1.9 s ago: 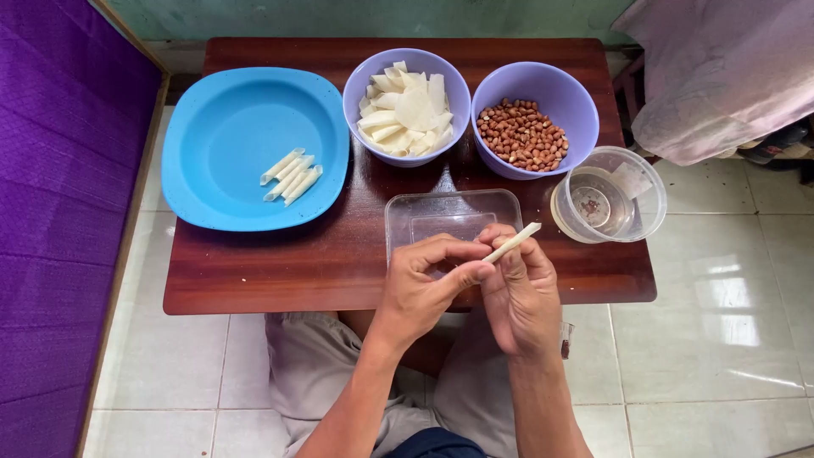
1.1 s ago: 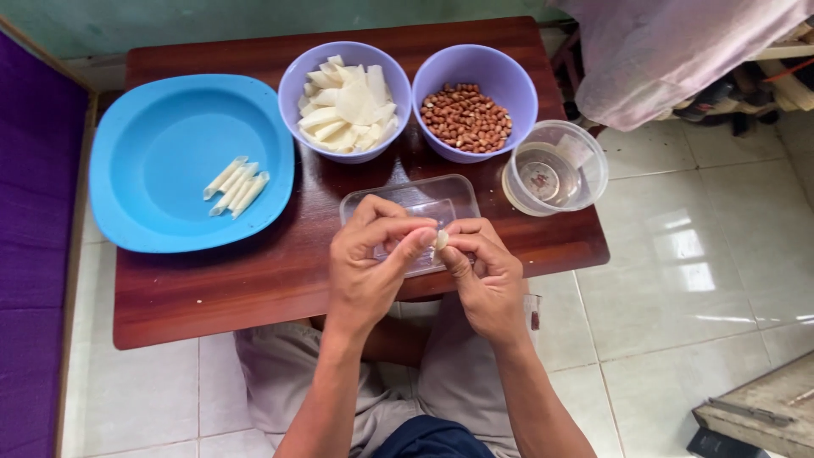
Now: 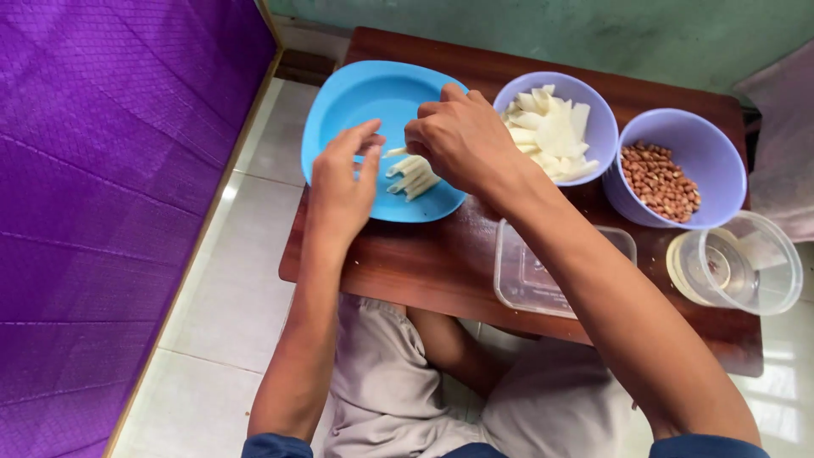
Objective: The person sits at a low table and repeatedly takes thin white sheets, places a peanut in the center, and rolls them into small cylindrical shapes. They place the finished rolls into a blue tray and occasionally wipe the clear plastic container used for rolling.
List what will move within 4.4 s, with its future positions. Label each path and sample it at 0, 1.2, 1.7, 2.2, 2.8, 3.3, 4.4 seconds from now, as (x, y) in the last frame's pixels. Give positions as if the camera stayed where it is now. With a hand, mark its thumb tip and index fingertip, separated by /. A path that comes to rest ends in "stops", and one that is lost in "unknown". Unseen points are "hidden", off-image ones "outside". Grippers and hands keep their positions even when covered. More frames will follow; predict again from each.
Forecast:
small white rolled wrapper: (398, 151) (401, 159) (410, 160) (420, 161) stops
thin white wrapper sheet: (556, 130) (556, 130) (556, 130) (587, 124) (578, 107) (587, 120) (586, 120)
left hand: (377, 153)/(378, 123) (386, 157)/(389, 122) (479, 139)/(490, 107) (528, 143)/(538, 122) (575, 91)/(595, 66) (581, 137)/(603, 101) (582, 162)/(606, 92)
right hand: (417, 143)/(422, 146) (409, 140)/(425, 150) (600, 127)/(594, 107) (606, 110)/(599, 102) (624, 96)/(620, 66) (612, 109)/(608, 98) (606, 112)/(598, 81)

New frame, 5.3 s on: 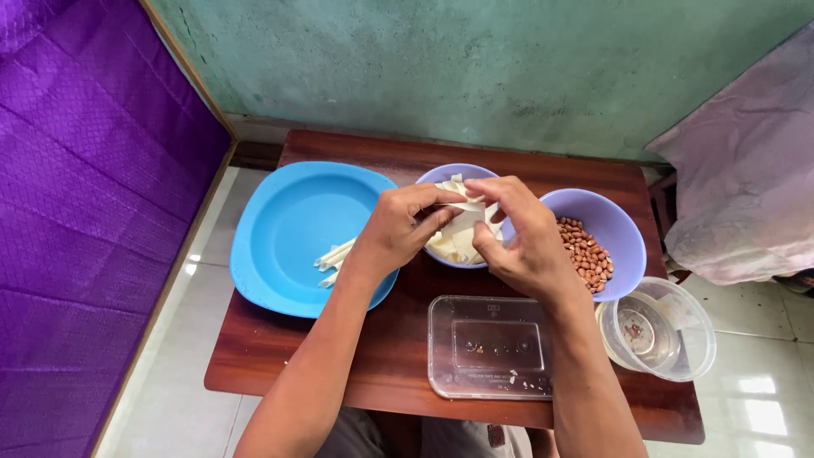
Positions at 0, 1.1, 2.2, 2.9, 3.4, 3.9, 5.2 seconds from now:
thin white wrapper sheet: (467, 210) (455, 218) (459, 227) (459, 212) stops
left hand: (451, 207)/(461, 201) (447, 222)/(450, 220) (451, 219)/(457, 213) (452, 209)/(457, 209) (453, 214)/(459, 205) (454, 212)/(454, 213) (457, 214)/(458, 214)
right hand: (476, 219)/(464, 183) (469, 231)/(465, 229) (471, 223)/(466, 217) (468, 206)/(469, 205) (476, 207)/(475, 206) (480, 209)/(478, 210) (471, 209)/(470, 209)

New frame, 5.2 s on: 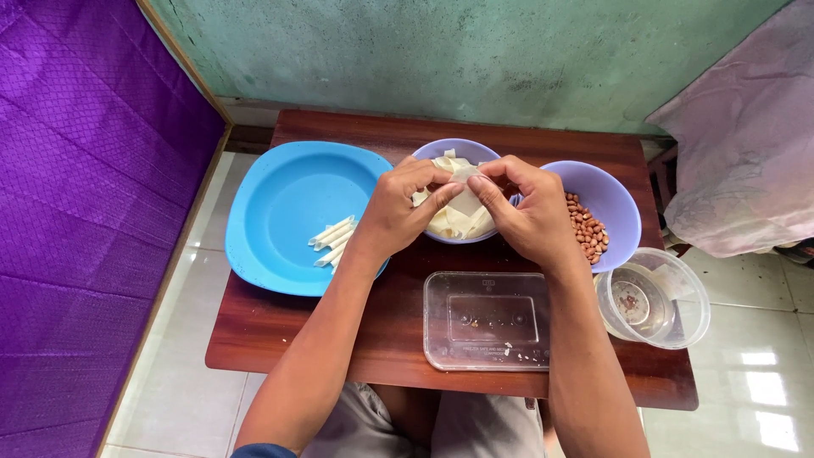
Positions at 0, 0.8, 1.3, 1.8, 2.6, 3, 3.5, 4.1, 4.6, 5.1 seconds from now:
thin white wrapper sheet: (466, 188) (465, 189) (466, 192) (462, 196) (464, 185) (465, 193) (463, 186) (469, 242) (489, 274) (501, 275)
left hand: (458, 187)/(459, 187) (460, 182)/(457, 191) (461, 185)/(458, 195) (461, 184)/(458, 192) (461, 196)/(458, 174) (458, 189)/(459, 181) (457, 184)/(455, 177) (485, 262)/(480, 223) (468, 268)/(474, 261) (480, 271)/(481, 262)
right hand: (472, 181)/(471, 182) (477, 188)/(475, 187) (477, 193)/(470, 187) (475, 198)/(467, 190) (483, 179)/(474, 167) (474, 182)/(470, 176) (481, 183)/(481, 172) (496, 238)/(494, 234) (505, 269)/(500, 266) (521, 261)/(513, 267)

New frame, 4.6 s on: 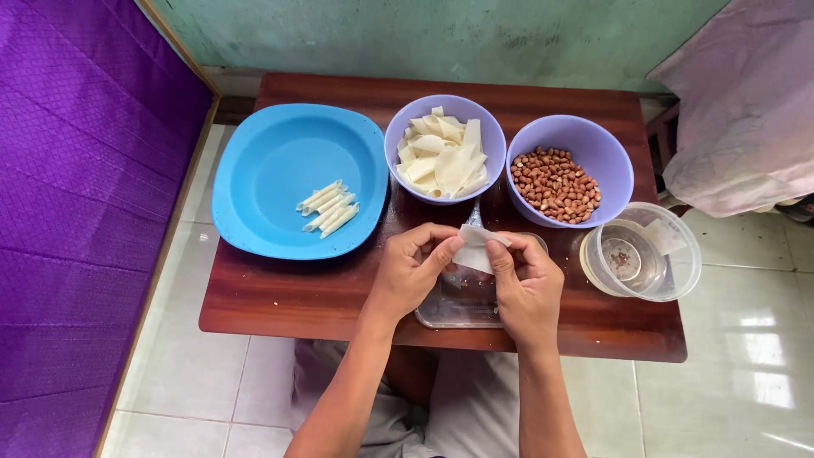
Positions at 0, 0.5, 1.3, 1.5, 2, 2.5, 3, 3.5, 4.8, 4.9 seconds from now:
thin white wrapper sheet: (478, 248) (489, 248) (479, 259) (481, 283) (481, 273) (503, 272) (503, 272) (503, 272) (481, 272) (481, 270)
clear rectangular plastic container: (473, 282) (473, 282) (486, 275) (483, 276) (483, 276) (487, 271) (476, 280) stops
left hand: (459, 243)/(465, 236) (470, 245)/(471, 237) (446, 238)/(459, 235) (442, 237)/(456, 231) (444, 237)/(455, 232) (470, 232)/(475, 229) (523, 198)/(551, 163) (514, 194)/(545, 158) (472, 297)/(470, 292) (472, 295)/(470, 290)
right hand: (494, 242)/(490, 240) (509, 234)/(502, 241) (487, 280)/(486, 276) (490, 282)/(485, 282) (488, 275)/(485, 271) (523, 267)/(516, 252) (573, 177)/(566, 178) (554, 182)/(551, 180) (487, 297)/(483, 294) (485, 296)/(481, 293)

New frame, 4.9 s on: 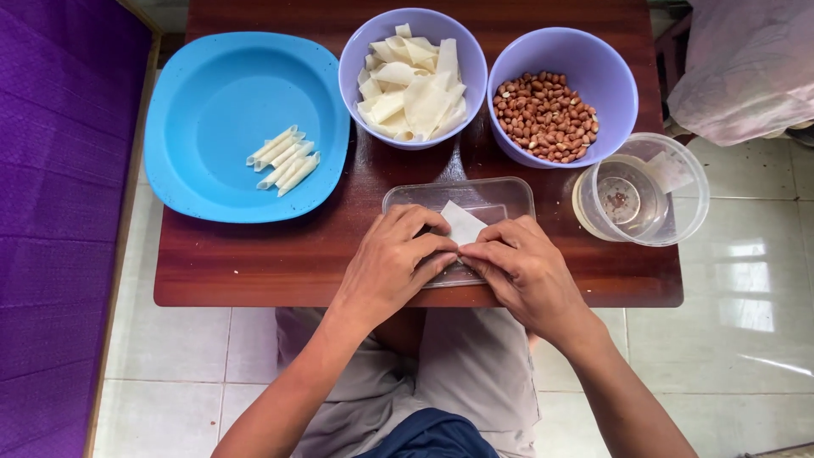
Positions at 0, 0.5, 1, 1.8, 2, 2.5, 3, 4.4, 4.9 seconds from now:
left hand: (453, 254)/(451, 249) (450, 246)/(451, 241) (453, 252)/(452, 246) (451, 250)/(451, 243) (450, 247)/(451, 242) (450, 246)/(448, 243) (448, 243)/(447, 240) (450, 232)/(449, 227) (451, 230)/(449, 225)
right hand: (467, 255)/(462, 251) (467, 248)/(459, 243) (464, 248)/(462, 246) (464, 243)/(463, 242) (463, 243)/(464, 242) (467, 244)/(461, 240) (464, 240)/(460, 235) (467, 231)/(462, 227) (466, 226)/(462, 223)

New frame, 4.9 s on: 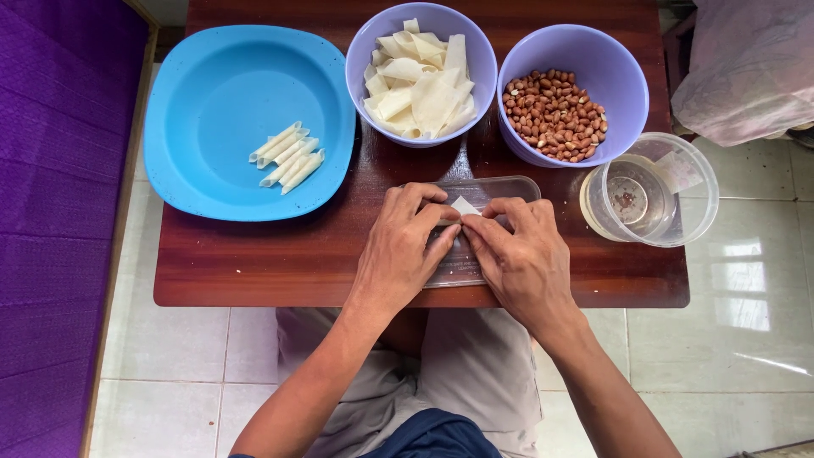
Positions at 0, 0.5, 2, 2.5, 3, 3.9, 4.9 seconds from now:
thin white wrapper sheet: (463, 209) (464, 218) (452, 219) (475, 244) (473, 259) (457, 232) (489, 233)
left hand: (456, 227)/(453, 223) (460, 235)/(453, 232) (442, 209)/(447, 199) (461, 246)/(471, 226) (470, 270)/(476, 248) (467, 246)/(461, 236) (469, 231)/(468, 227)
right hand: (471, 224)/(467, 221) (470, 229)/(470, 227) (468, 217)/(467, 218) (480, 240)/(471, 256) (476, 254)/(474, 269) (471, 246)/(467, 240) (489, 243)/(485, 243)

